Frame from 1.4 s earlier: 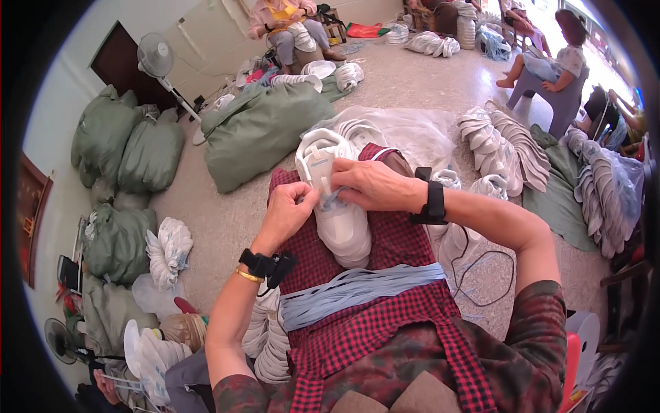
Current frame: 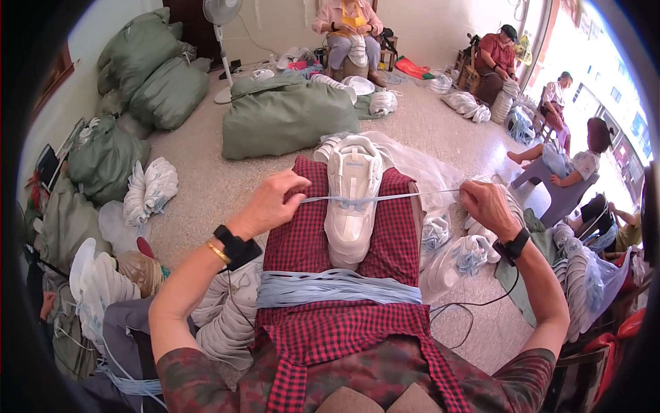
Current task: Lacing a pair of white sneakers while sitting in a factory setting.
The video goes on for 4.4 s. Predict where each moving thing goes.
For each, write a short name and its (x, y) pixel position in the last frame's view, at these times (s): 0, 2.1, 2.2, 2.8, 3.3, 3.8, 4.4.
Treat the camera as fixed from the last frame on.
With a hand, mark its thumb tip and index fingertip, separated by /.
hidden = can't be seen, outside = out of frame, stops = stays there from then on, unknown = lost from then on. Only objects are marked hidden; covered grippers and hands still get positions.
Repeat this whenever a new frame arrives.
light blue shoelace: (353, 201) (366, 216) (362, 212) (347, 210) stops
left hand: (301, 197)/(306, 185) (111, 122)/(109, 109) (142, 123)/(143, 110) (327, 198)/(328, 194) (328, 202)/(326, 198) (333, 197)/(331, 186) (329, 199)/(339, 186)
right hand: (468, 195)/(468, 194) (511, 187)/(510, 182) (477, 190)/(476, 185) (371, 201)/(376, 201) (368, 202)/(370, 199) (367, 200)/(371, 196) (375, 201)/(370, 197)

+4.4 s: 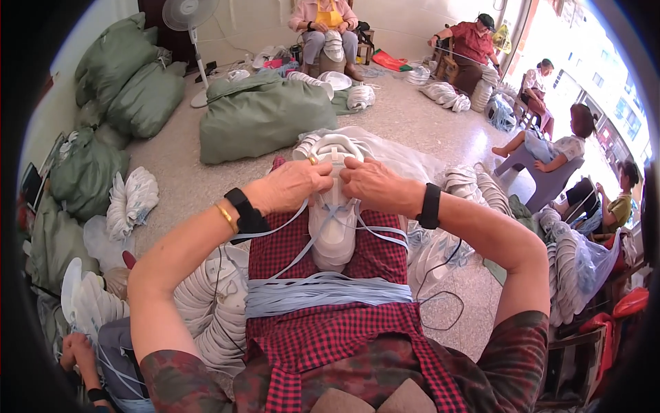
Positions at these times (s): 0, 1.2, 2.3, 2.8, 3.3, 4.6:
left hand: (311, 200)/(320, 187) (318, 198)/(318, 190) (258, 129)/(267, 130) (213, 160)/(210, 149) (306, 184)/(300, 181) (296, 206)/(301, 193)
right hand: (358, 200)/(353, 195) (343, 155)/(343, 167) (382, 152)/(373, 165) (440, 182)/(437, 179) (366, 203)/(360, 190) (349, 223)/(351, 213)

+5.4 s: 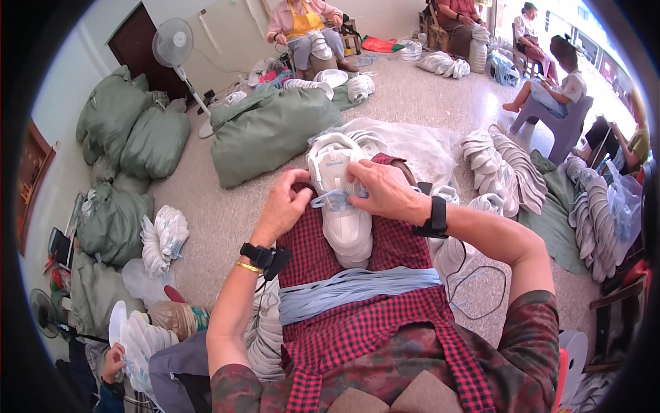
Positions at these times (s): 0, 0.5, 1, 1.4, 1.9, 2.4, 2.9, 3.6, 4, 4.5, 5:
left hand: (307, 190)/(306, 179) (331, 199)/(325, 196) (288, 194)/(284, 194) (326, 209)/(323, 191) (332, 207)/(329, 204) (321, 216)/(320, 220) (310, 216)/(316, 215) (322, 208)/(310, 216) (333, 204)/(324, 207) (335, 210)/(329, 195) (326, 200)/(317, 192)
right hand: (352, 197)/(358, 182) (354, 199)/(359, 186) (359, 193)/(358, 188) (361, 198)/(365, 188) (357, 200)/(350, 193) (348, 210)/(342, 207) (364, 209)/(359, 208) (363, 202)/(353, 203) (398, 177)/(380, 173) (427, 156)/(422, 165) (384, 182)/(392, 187)

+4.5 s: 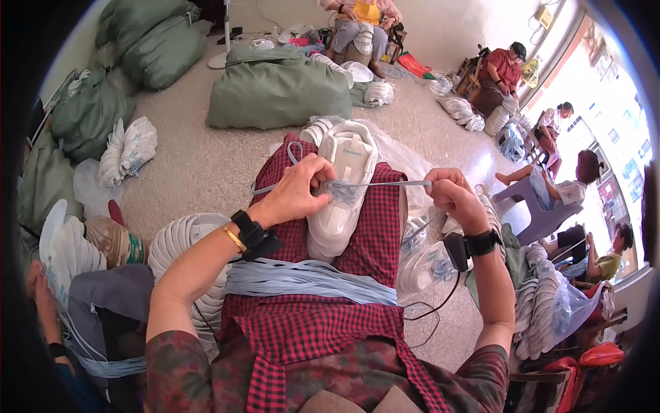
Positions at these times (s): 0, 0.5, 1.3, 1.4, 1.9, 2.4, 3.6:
left hand: (327, 197)/(328, 179) (321, 182)/(317, 171) (325, 188)/(311, 179) (320, 188)/(309, 181) (281, 167)/(278, 167) (316, 180)/(311, 178) (313, 173)/(308, 176)
right hand: (435, 188)/(428, 194) (384, 192)/(386, 199) (345, 195)/(365, 180) (347, 194)/(368, 179) (369, 194)/(369, 193) (363, 192)/(367, 196) (364, 186)/(369, 188)

